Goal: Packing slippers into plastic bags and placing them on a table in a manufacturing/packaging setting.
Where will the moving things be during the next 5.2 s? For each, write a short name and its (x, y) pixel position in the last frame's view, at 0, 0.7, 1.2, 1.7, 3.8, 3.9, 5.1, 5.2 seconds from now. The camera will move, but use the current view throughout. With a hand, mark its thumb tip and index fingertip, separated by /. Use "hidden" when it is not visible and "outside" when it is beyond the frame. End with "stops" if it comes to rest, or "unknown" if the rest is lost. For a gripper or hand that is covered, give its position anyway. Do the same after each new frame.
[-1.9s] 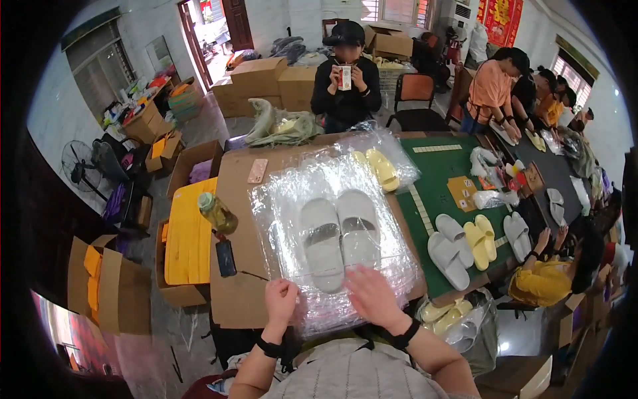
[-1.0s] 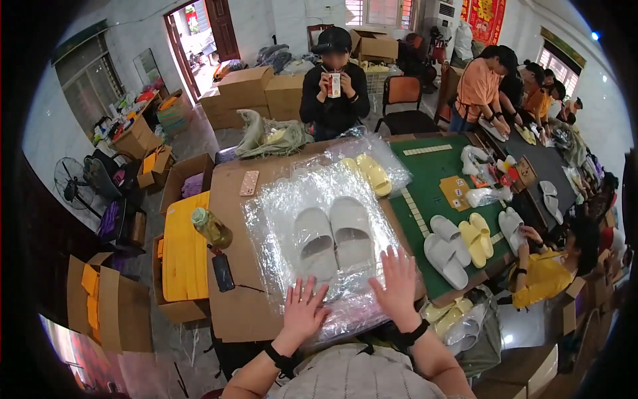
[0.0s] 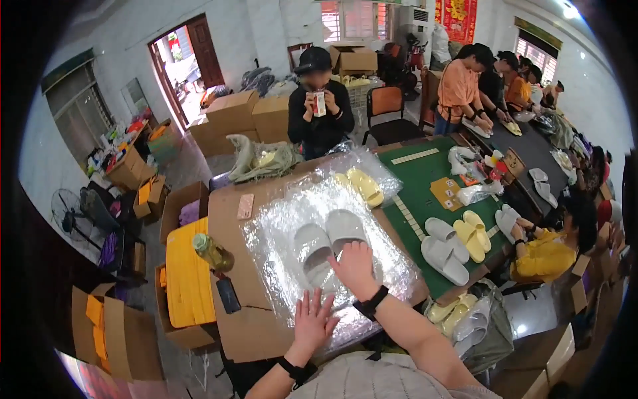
bagged pair of grey slippers: (334, 249) (364, 240) (478, 321) (471, 325) (482, 314) stops
pair of grey slippers: (446, 250) (446, 250) (446, 250) (446, 250) (347, 262) (348, 258) (388, 321) (388, 314)
left hand: (338, 319)/(332, 296) (324, 320)/(304, 290) (323, 323)/(309, 294) (314, 322)/(307, 306) (339, 311)/(333, 286) (339, 312)/(334, 286) (333, 284)/(333, 280) (337, 281)/(337, 277)
right hand: (331, 259)/(344, 251) (362, 239)/(368, 240) (480, 321)/(481, 326) (470, 327)/(473, 331) (351, 250)/(354, 246) (349, 247)/(352, 243) (408, 320)/(399, 308) (405, 314)/(405, 307)

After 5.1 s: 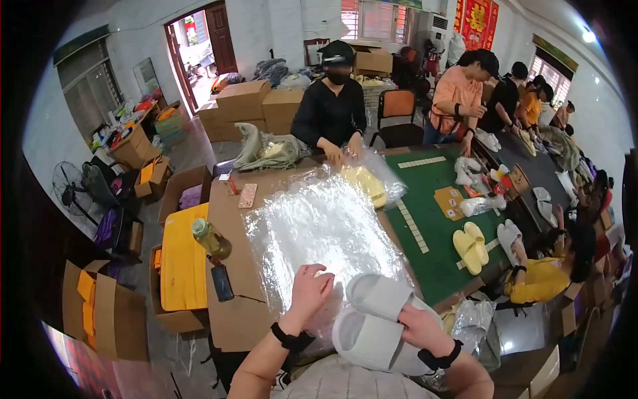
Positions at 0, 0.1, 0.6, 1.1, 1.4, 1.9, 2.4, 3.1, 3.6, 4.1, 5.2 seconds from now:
pair of grey slippers: (384, 324) (384, 317) (380, 305) (335, 284) (325, 280) (332, 236) (333, 248) stops
left hand: (332, 282)/(331, 278) (336, 280)/(337, 275) (344, 286)/(349, 279) (354, 292)/(359, 285) (347, 301)/(354, 292) (332, 300)/(340, 290) (281, 309)/(294, 291) (289, 316)/(294, 312) (290, 298)/(288, 299) (321, 314)/(321, 291) (321, 316)/(321, 294)
right hand: (403, 325)/(395, 312) (400, 319)/(401, 312) (379, 299)/(381, 292) (349, 288)/(353, 284) (346, 285)/(350, 279) (332, 241)/(345, 227) (410, 293)/(403, 284) (397, 290)/(394, 289) (387, 275)/(388, 275) (389, 276)/(392, 266) (350, 302)/(350, 279)

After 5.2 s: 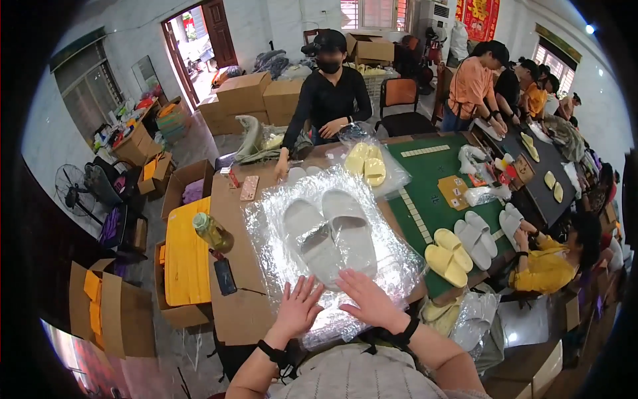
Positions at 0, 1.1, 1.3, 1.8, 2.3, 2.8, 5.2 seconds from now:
pair of grey slippers: (330, 235) (325, 229) (322, 228) (377, 224) (466, 324) (452, 329) (473, 315)
pair of yellow slippers: (449, 258) (449, 258) (449, 258) (449, 258) (449, 258) (449, 258) (336, 249)
clear plastic bag: (330, 239) (325, 233) (322, 232) (377, 226) (461, 327) (449, 332) (473, 315)
left hand: (322, 308)/(321, 286) (336, 317)/(338, 303) (330, 318)/(337, 304) (324, 315)/(337, 302) (309, 315)/(329, 303) (318, 316)/(326, 302) (323, 274)/(321, 256)
right hand: (350, 294)/(349, 270) (325, 226)/(331, 223) (325, 225)/(329, 225) (376, 216)/(381, 218) (466, 321)/(469, 325) (444, 330)/(443, 331) (344, 246)/(349, 240)

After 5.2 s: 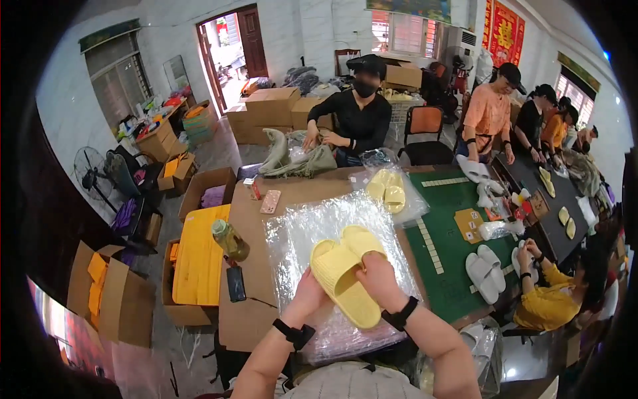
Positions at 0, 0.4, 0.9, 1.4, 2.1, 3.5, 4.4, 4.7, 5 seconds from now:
pair of yellow slippers: (354, 271) (401, 261) (442, 303) (382, 329) (365, 288) (351, 253) stops
clear plastic bag: (337, 269) (337, 269) (340, 269) (339, 265) (349, 260) (350, 269) (352, 263) stops
left hand: (337, 294)/(337, 276) (337, 297)/(339, 283) (348, 312)/(346, 290) (344, 291)/(344, 286) (363, 305)/(369, 298) (302, 325)/(311, 314) (312, 305)/(310, 308) (313, 303)/(306, 309) (316, 304)/(309, 294)
right hand: (361, 269)/(367, 265) (407, 260)/(413, 260) (448, 306)/(453, 301) (400, 334)/(400, 323) (370, 288)/(375, 282) (413, 303)/(402, 297) (408, 287)/(412, 290) (393, 296)/(395, 286) (357, 320)/(356, 304)

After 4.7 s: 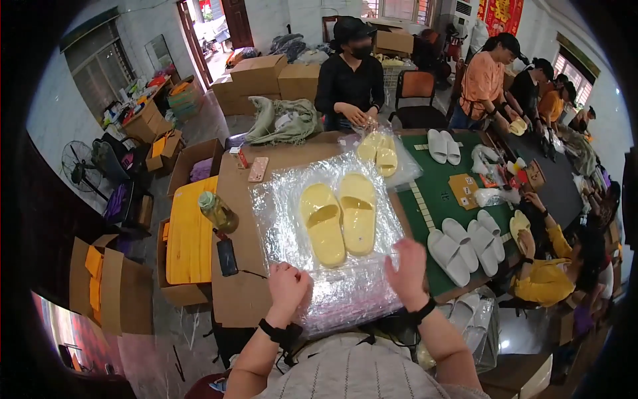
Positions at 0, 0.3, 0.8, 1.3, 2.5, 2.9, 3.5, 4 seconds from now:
pair of yellow slippers: (339, 218) (339, 218) (339, 218) (339, 218) (335, 209) (415, 224) (463, 335) (463, 332)
clear plastic bag: (339, 226) (343, 225) (340, 223) (340, 222) (336, 212) (414, 227) (461, 336) (461, 334)
left hand: (304, 272)/(297, 279) (306, 273)/(299, 263) (334, 302)/(331, 277) (334, 303)/(330, 277) (333, 301)/(330, 275) (322, 301)/(318, 274) unknown
right hand: (387, 262)/(389, 252) (351, 289)/(349, 272) (384, 269)/(385, 258) (362, 275)/(364, 263) (335, 202)/(340, 202) (412, 215)/(415, 219) (468, 333)/(469, 337) (464, 333)/(468, 336)

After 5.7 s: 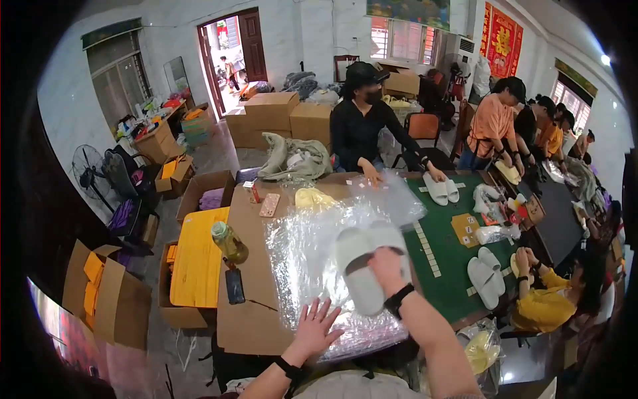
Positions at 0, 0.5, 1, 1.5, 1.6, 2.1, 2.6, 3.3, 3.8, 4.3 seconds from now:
pair of light grey slippers: (374, 264) (438, 288) (434, 315) (385, 346) (384, 342) (382, 326) (374, 305) (368, 306) (360, 302) (358, 296)
clear plastic bag: (334, 274) (334, 274) (338, 272) (338, 269) (339, 267) (341, 269) (344, 265) (341, 257) (341, 259) (347, 259)
left hand: (343, 331)/(338, 308) (338, 318)/(338, 294) (337, 325)/(338, 297) (343, 302)/(343, 295) (343, 300)/(344, 292) (361, 311)/(363, 292) (347, 307)/(342, 282) (333, 318)/(335, 308) (345, 324)/(340, 304) (367, 309)/(373, 296)
right hand: (371, 262)/(377, 262) (447, 292)/(451, 295) (444, 323)/(448, 317) (409, 352)/(397, 339) (405, 348)/(395, 336) (384, 327)/(390, 321) (378, 308)/(383, 306) (375, 307)/(382, 305) (362, 312)/(369, 309) (367, 314)/(367, 307)

